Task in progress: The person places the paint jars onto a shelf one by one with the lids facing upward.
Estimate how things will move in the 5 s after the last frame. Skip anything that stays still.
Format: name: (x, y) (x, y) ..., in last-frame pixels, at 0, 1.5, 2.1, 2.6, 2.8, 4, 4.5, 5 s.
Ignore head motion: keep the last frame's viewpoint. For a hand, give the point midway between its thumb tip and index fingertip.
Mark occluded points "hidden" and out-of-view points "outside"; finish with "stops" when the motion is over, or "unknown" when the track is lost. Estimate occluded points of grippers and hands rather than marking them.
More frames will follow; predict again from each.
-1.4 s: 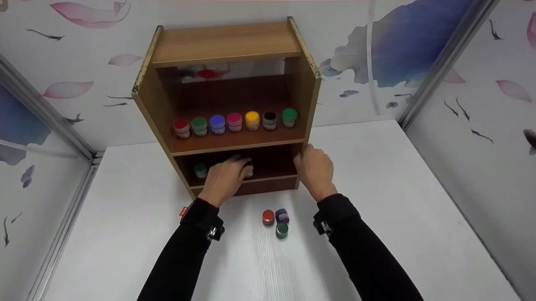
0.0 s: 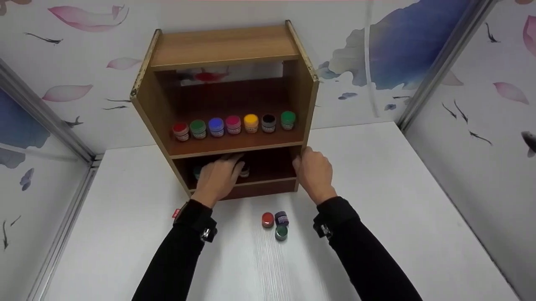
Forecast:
red paint jar: (267, 220) (267, 220) (268, 220) (267, 220) (266, 219) (263, 216) (265, 213) (266, 202)
left hand: (248, 161) (273, 216) (277, 218) (276, 218) (276, 217) (273, 213) (275, 211) (275, 198)

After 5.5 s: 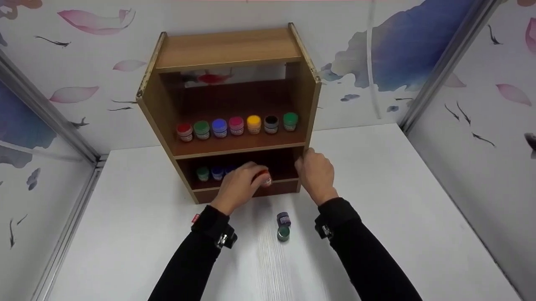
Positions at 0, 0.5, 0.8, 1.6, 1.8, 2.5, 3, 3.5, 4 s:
red paint jar: (264, 177) (262, 166) stops
left hand: (272, 174) (270, 162) (270, 163) (270, 165) (271, 163) (269, 203) (274, 214) (286, 212) (288, 217)

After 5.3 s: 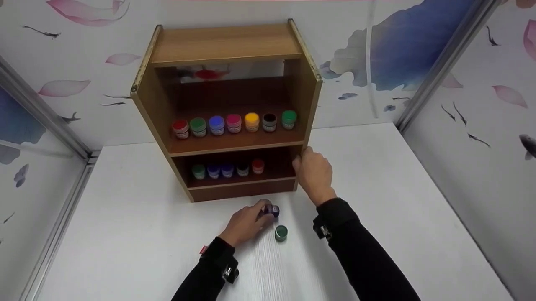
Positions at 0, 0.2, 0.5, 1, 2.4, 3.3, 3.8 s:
purple paint jar: (272, 211) (272, 212) (271, 213) (272, 210) (275, 182) (273, 165) (272, 165)
left hand: (277, 211) (277, 211) (277, 209) (278, 208) (282, 178) (281, 162) (280, 162)

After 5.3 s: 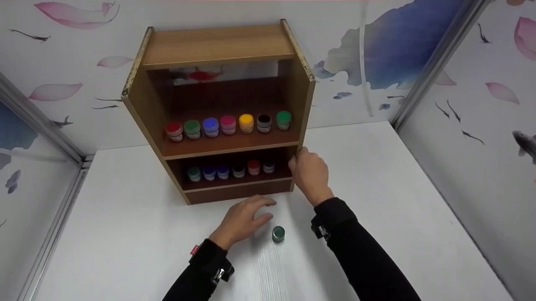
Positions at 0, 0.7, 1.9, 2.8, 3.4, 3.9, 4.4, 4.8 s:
dark green paint jar: (278, 234) (278, 233) (279, 230) (278, 231) (276, 223) (276, 212) (279, 196) (280, 181)
left hand: (279, 208) (286, 232) (286, 228) (286, 224) (284, 218) (285, 208) (288, 191) (291, 181)

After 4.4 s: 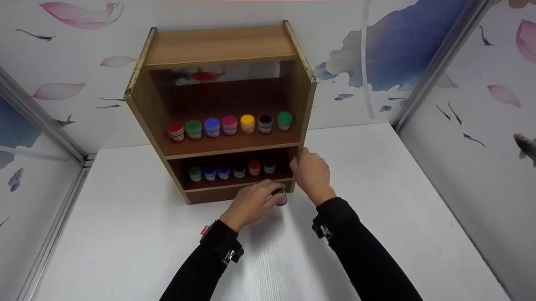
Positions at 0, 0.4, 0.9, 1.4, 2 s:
dark green paint jar: (280, 196) (281, 181) (282, 166) (286, 162) (285, 162)
left hand: (288, 192) (292, 181) (292, 166) stops

